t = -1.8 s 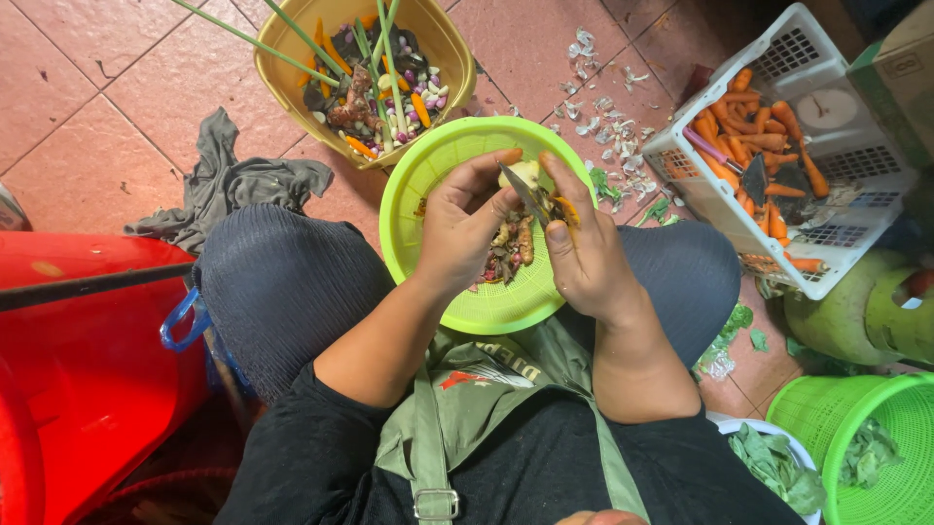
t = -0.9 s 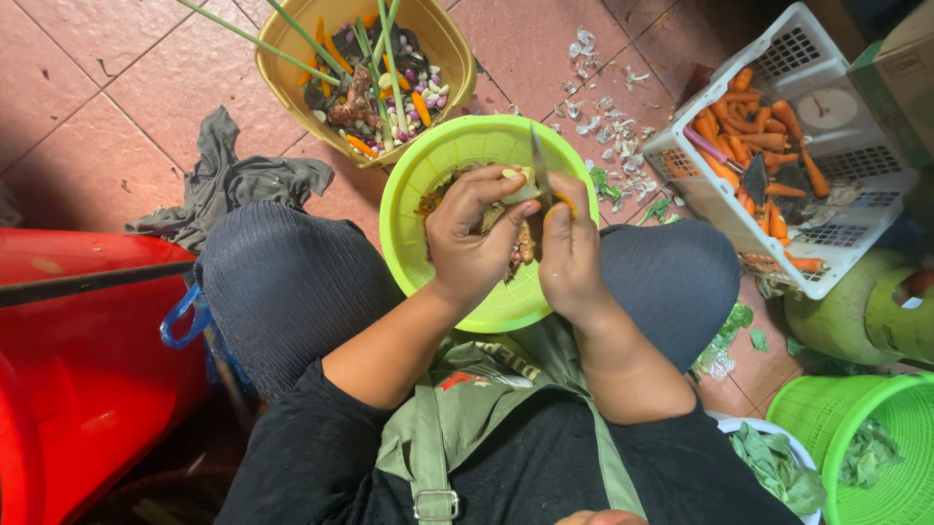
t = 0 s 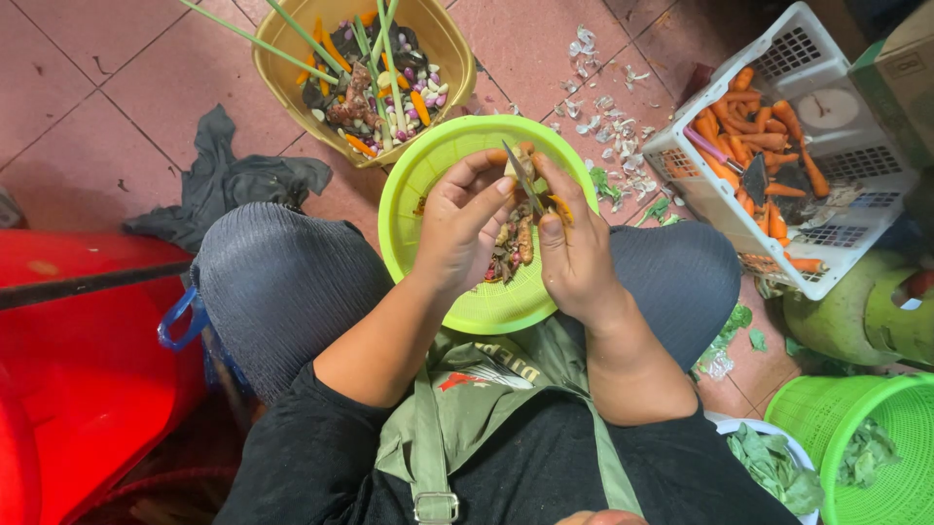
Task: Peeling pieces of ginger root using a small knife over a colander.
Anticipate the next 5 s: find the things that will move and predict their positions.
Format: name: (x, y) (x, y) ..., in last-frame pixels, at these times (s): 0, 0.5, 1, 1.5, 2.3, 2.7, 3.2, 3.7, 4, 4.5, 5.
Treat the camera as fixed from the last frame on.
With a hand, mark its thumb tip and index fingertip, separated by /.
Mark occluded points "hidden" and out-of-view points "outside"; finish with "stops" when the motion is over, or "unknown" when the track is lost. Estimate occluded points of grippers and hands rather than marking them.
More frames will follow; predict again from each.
small knife with red handle: (534, 200) (522, 215) (528, 209) (536, 201) (558, 190) (531, 207) (534, 206) (570, 202) (590, 197) (526, 209) (537, 203)
pale, mostly peeled ginger piece: (518, 168) (508, 172) (528, 187) (527, 202) (525, 181) (521, 174) (534, 191) (521, 181) (535, 187) (514, 173) (527, 203)
left hand: (502, 187)/(503, 156) (512, 203)/(494, 166) (521, 210)/(512, 189) (533, 222)/(524, 195) (517, 193)/(527, 168) (511, 190)/(514, 164) (528, 207)/(531, 188) (521, 195)/(517, 169) (528, 199)/(517, 180) (520, 201)/(508, 172) (534, 211)/(525, 187)
right hand: (547, 211)/(544, 159) (522, 226)/(531, 171) (535, 221)/(551, 176) (543, 214)/(540, 182) (567, 195)/(552, 181) (533, 220)/(548, 165) (534, 219)/(549, 181) (591, 188)/(553, 165) (555, 194)/(554, 164) (532, 217)/(539, 163) (548, 212)/(550, 174)

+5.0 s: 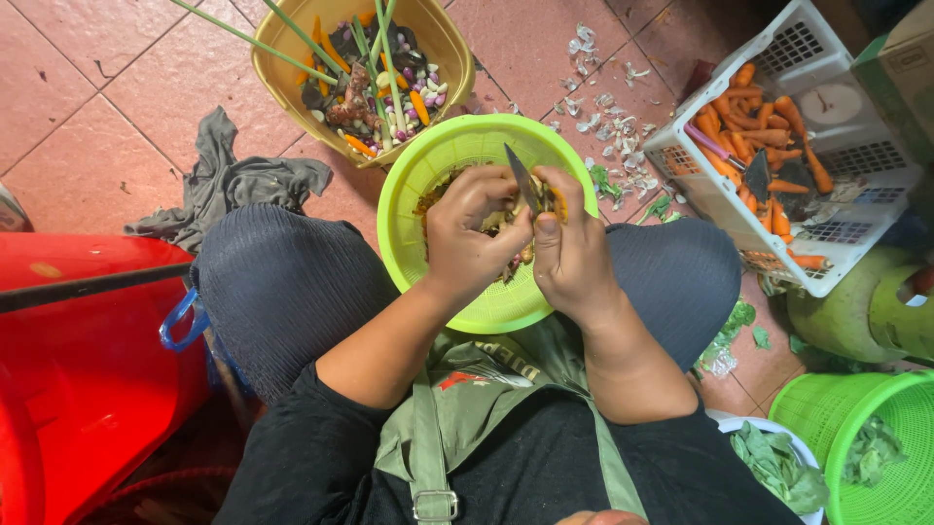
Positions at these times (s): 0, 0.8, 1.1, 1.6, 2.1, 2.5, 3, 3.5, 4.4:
small knife with red handle: (533, 201) (519, 206) (529, 202) (537, 209) (545, 211) (585, 200) (581, 198) (579, 216) (554, 218)
pale, mostly peeled ginger piece: (522, 201) (512, 173) (519, 195) (519, 189) (489, 159) hidden hidden hidden hidden
left hand: (529, 209)/(520, 185) (505, 197)/(496, 165) (521, 205)/(507, 182) (518, 204)/(515, 173) (490, 175)/(484, 150) (484, 173)/(482, 149) (483, 214)/(479, 196) (516, 212)/(515, 186) (528, 223)/(526, 199)
right hand: (544, 210)/(545, 172) (524, 216)/(534, 164) (535, 212)/(542, 175) (551, 217)/(550, 163) (576, 181)/(531, 153) (571, 193)/(579, 142) (567, 197)/(567, 151) (540, 217)/(552, 188) (563, 228)/(545, 204)

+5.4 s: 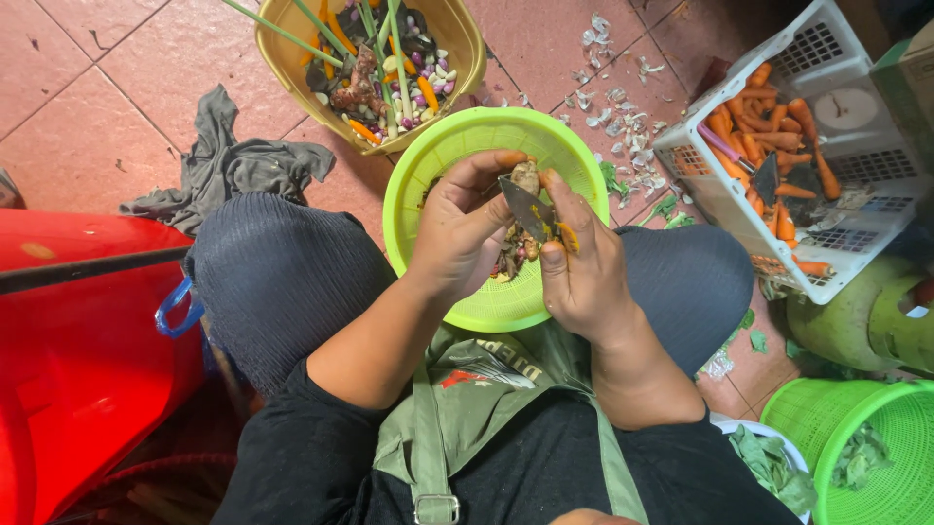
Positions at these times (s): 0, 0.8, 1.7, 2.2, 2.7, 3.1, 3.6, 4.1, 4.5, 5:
small knife with red handle: (537, 220) (537, 224) (580, 200) (547, 221) (574, 214) (537, 220) (531, 221) (559, 217) (590, 209) (529, 219)
small ginger knob: (524, 179) (528, 186) (536, 200) (522, 225) (545, 215) (529, 178) (529, 185) (547, 215) (538, 192) (523, 178)
left hand: (511, 199)/(516, 160) (518, 208)/(517, 175) (528, 211)/(532, 180) (534, 219)/(526, 188) (541, 224)/(540, 197) (512, 194)/(512, 163) (523, 206)/(510, 172) (545, 227)/(539, 198) (523, 204)/(530, 172) (509, 199)/(517, 157)
right hand: (542, 237)/(555, 176) (547, 240)/(556, 181) (594, 220)/(581, 206) (555, 237)/(558, 178) (597, 209)/(561, 193) (547, 236)/(567, 168) (537, 233)/(554, 173) (569, 230)/(570, 191) (616, 209)/(574, 187) (537, 238)/(549, 185)

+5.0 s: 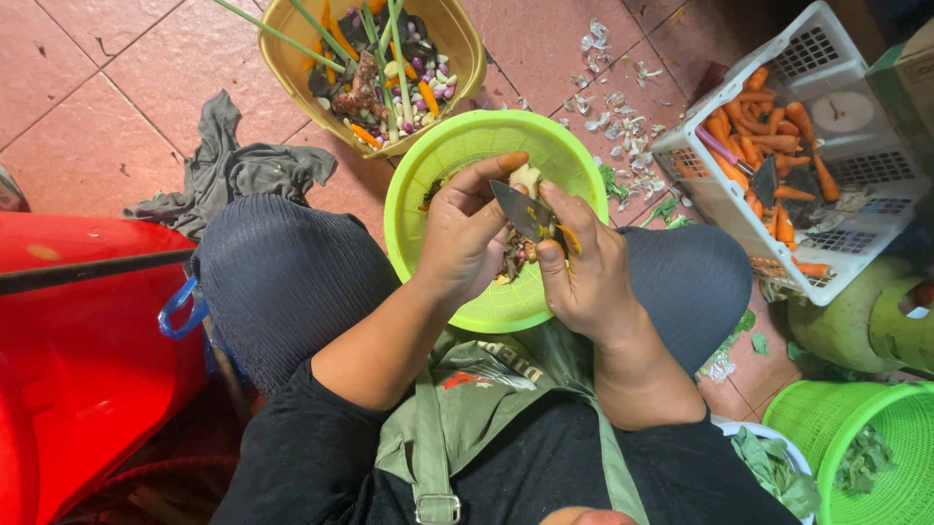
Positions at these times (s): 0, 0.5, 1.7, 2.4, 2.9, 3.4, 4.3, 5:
small knife with red handle: (530, 220) (549, 217) (536, 217) (582, 218) (538, 224) (562, 211) (577, 206) (524, 212)
small ginger knob: (524, 179) (545, 195) (530, 183) (546, 203) (540, 197) (558, 217) (528, 179) (515, 173)
left hand: (510, 200)/(517, 159) (535, 215)/(534, 175) (523, 204)/(523, 165) (534, 214)/(541, 176) (539, 227)/(539, 193) (556, 228)/(550, 201) (517, 191)/(528, 159) (503, 185)/(498, 170)
right hand: (537, 239)/(549, 186) (557, 235)/(568, 195) (546, 233)/(554, 177) (608, 217)/(567, 201) (545, 236)/(560, 181) (577, 226)/(570, 191) (583, 218)/(574, 181) (525, 226)/(537, 170)

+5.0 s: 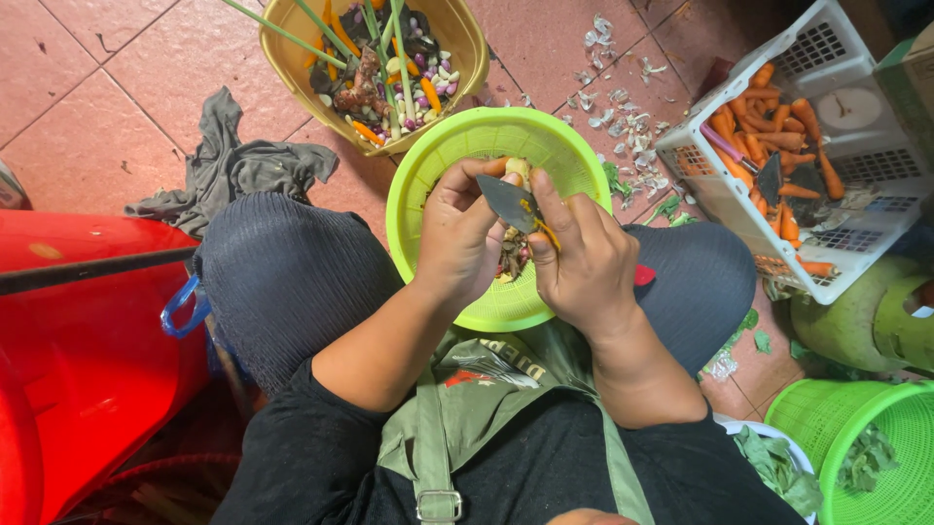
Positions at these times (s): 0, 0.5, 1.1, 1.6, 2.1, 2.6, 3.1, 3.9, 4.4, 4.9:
small knife with red handle: (524, 213) (549, 202) (539, 208) (530, 211) (523, 216) (532, 204) (536, 210) (579, 206) (573, 199) (533, 212)
small ginger knob: (515, 174) (532, 212) (533, 216) (522, 172) (519, 179) (537, 191) (526, 179) (542, 196) (551, 209) (528, 178)
left hand: (503, 185)/(498, 170) (538, 219)/(534, 203) (543, 227)/(538, 215) (507, 188)/(508, 152) (507, 195)/(507, 165) (527, 211)/(521, 192) (517, 197)/(513, 166) (533, 205)/(542, 175) (535, 216)/(542, 192) (517, 198)/(521, 158)
right hand: (525, 227)/(538, 170) (552, 224)/(570, 174) (549, 228)/(560, 189) (543, 227)/(556, 165) (525, 232)/(543, 173) (536, 219)/(550, 174) (548, 223)/(554, 165) (591, 219)/(573, 180) (590, 206)/(564, 192) (545, 227)/(551, 170)

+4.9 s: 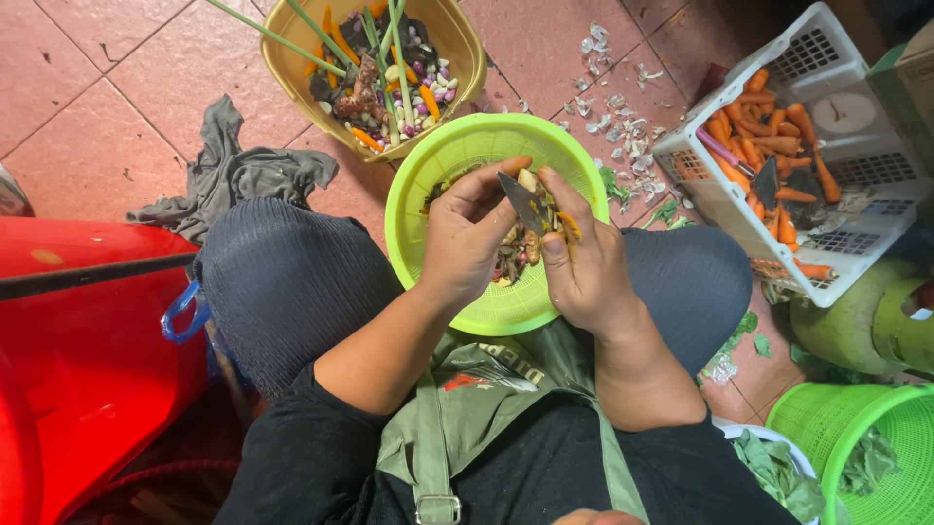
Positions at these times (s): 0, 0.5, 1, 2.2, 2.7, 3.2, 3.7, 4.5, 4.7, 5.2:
small knife with red handle: (533, 214) (553, 208) (575, 192) (532, 216) (567, 210) (558, 207) (585, 204) (596, 195) (592, 197) (578, 201)
small ginger knob: (527, 181) (540, 198) (537, 187) (524, 189) (538, 196) (536, 195) hidden hidden hidden hidden
large knobby unpeeled ginger root: hidden hidden hidden hidden hidden hidden hidden (513, 203) (515, 186) (491, 258)
left hand: (516, 200)/(520, 161) (534, 214)/(537, 183) (532, 200)/(541, 171) (517, 205)/(511, 177) (533, 212)/(522, 192) (527, 203)/(521, 176) (503, 192)/(510, 173) (508, 221)/(504, 183) (523, 202)/(500, 158) (477, 198)/(485, 180)
right hand: (545, 229)/(551, 173) (566, 220)/(555, 181) (594, 196)/(567, 177) (539, 231)/(543, 181) (574, 214)/(557, 180) (573, 193)/(546, 165) (569, 199)/(581, 148) (570, 199)/(595, 144) (558, 197)/(587, 151) (555, 203)/(573, 150)

